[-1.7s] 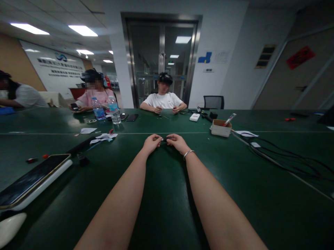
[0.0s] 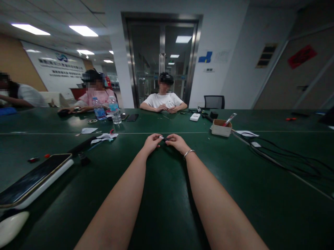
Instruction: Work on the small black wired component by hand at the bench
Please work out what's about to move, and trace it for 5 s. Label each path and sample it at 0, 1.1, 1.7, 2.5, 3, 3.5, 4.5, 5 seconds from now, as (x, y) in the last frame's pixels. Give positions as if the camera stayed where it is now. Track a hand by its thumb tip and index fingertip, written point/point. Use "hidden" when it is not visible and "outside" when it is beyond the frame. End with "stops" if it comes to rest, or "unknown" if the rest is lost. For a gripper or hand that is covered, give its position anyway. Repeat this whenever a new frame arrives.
small black component with metal tip: (165, 140) (164, 141) (162, 139) (201, 143) (234, 149) stops
small black component with metal tip: (84, 160) (84, 160) (84, 160) (92, 154) (97, 151) (153, 138) (163, 141) (164, 141)
right hand: (165, 142)/(167, 139) (162, 144)/(163, 139) (160, 138)/(161, 137) (197, 137)/(201, 137) (231, 146)/(235, 142) (235, 132)/(257, 124) (165, 141)/(166, 138) (165, 143)/(166, 138)

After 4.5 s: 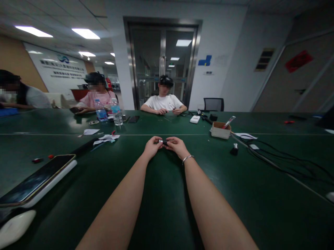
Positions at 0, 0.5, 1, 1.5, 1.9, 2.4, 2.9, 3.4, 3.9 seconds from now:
left hand: (164, 142)/(162, 140) (162, 137)/(161, 147) (160, 136)/(159, 147) (164, 141)/(162, 142) (163, 140)/(162, 140) stops

